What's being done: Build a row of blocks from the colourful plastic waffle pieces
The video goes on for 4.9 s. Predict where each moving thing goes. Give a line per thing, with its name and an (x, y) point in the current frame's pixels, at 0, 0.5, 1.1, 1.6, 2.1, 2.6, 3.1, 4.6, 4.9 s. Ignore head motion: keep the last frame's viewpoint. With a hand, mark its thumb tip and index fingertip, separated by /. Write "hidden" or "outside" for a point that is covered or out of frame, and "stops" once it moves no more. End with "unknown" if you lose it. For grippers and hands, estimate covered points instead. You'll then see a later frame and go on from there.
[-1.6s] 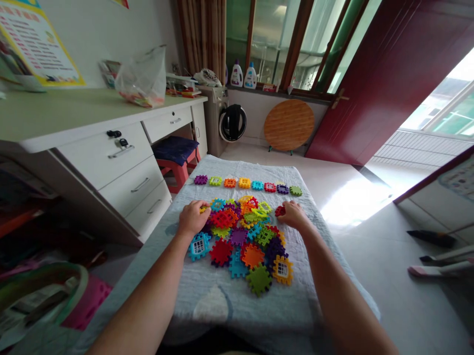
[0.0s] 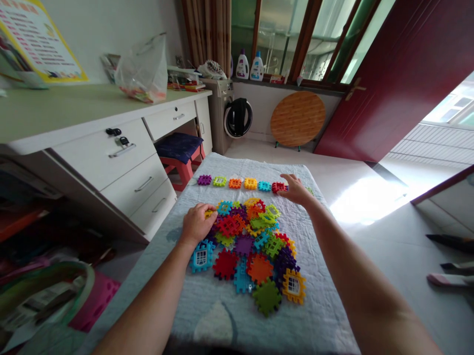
light blue window waffle piece: hidden hidden hidden hidden (280, 223) (287, 226) (293, 227) (290, 221) (288, 223)
right hand: (279, 193)/(280, 177) (290, 224)/(285, 217) (290, 224)/(286, 219) (279, 230)/(271, 226) (289, 221)/(285, 220) (291, 222)/(289, 217) (266, 248)/(259, 243) (287, 227)/(291, 214) (284, 230)/(289, 219)

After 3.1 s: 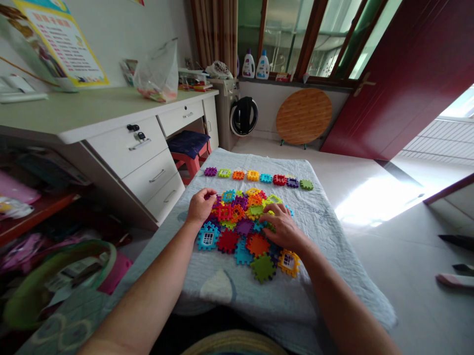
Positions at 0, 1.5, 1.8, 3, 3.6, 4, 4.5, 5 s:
light blue window waffle piece: (289, 211) (288, 208) (286, 210) (287, 201) (265, 174) stops
right hand: (264, 229)/(258, 224) (285, 213)/(290, 202) (282, 215)/(287, 206) (283, 207)/(286, 196) (264, 180)/(265, 172) (264, 183)/(266, 174) (264, 181)/(265, 170) (272, 209)/(270, 197)

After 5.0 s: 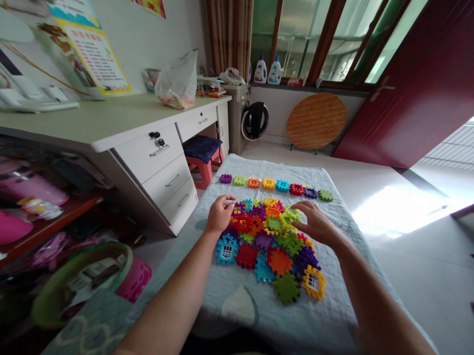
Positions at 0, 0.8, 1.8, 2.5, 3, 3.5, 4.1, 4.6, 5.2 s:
solid purple waffle piece: (264, 241) (264, 241) (264, 241) (271, 226) (271, 225) (272, 226) (273, 227) (266, 216) (238, 189)
left hand: (234, 204)/(235, 201) (239, 202)/(243, 202) (256, 213)/(265, 214) (269, 224)/(272, 220) (266, 226)/(280, 220) unknown
right hand: (292, 222)/(290, 209) (308, 225)/(305, 221) (314, 223)/(309, 222) stops

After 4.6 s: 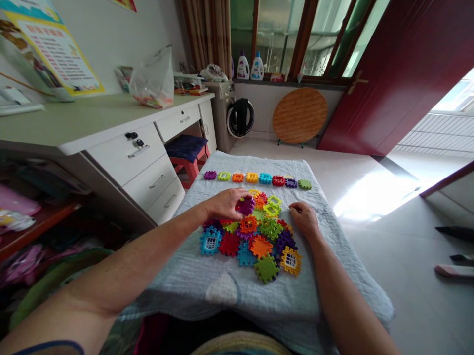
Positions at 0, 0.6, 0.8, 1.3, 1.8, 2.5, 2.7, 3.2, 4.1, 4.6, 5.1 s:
solid purple waffle piece: (245, 205) (219, 183) (210, 173) stops
left hand: (244, 217)/(254, 201) (221, 193)/(222, 178) (208, 181)/(210, 170) (205, 180)/(212, 172) (207, 180)/(215, 172) (207, 180)/(215, 160) (213, 180)/(219, 163) (227, 211)/(225, 201) (210, 205)/(210, 199) (208, 210)/(207, 214) (211, 224)/(213, 217)

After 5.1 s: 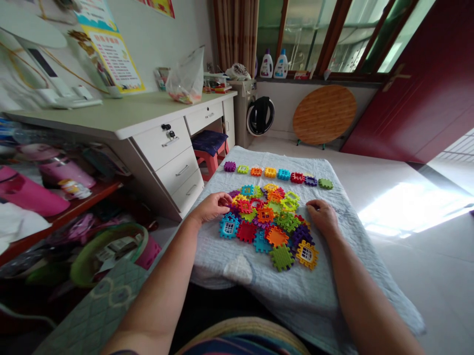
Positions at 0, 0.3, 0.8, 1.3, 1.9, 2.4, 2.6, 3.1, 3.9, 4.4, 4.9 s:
purple window waffle piece: (233, 195) (235, 196) (233, 202) (232, 200) (232, 191) (230, 194) (231, 193) (230, 193) (230, 191) (229, 179) (230, 162)
left hand: (231, 210)/(232, 204) (230, 195)/(230, 190) (233, 201)/(233, 192) (236, 206)/(234, 193) (238, 197)/(233, 193) (236, 201)/(233, 192) (236, 201)/(233, 191) (235, 200)/(231, 193) (236, 200)/(233, 192) (234, 190)/(231, 180) (228, 170)/(232, 161)

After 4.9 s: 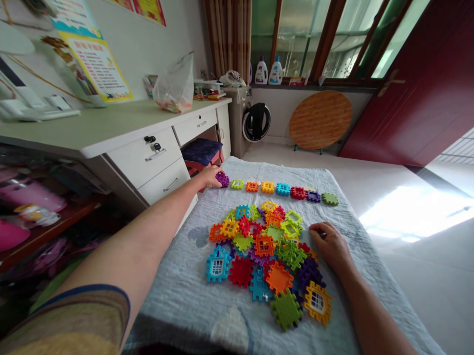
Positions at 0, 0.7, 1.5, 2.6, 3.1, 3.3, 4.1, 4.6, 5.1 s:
light blue frame waffle piece: (242, 212) (242, 212) (242, 212) (223, 209) (217, 210) stops
left hand: (221, 186)/(225, 175) (221, 186)/(227, 177) (231, 191)/(239, 176) (223, 207)/(227, 199) (248, 218)/(249, 206) (246, 218)/(249, 206) (236, 222)/(244, 222) (231, 222)/(244, 217) (243, 216)/(246, 216)

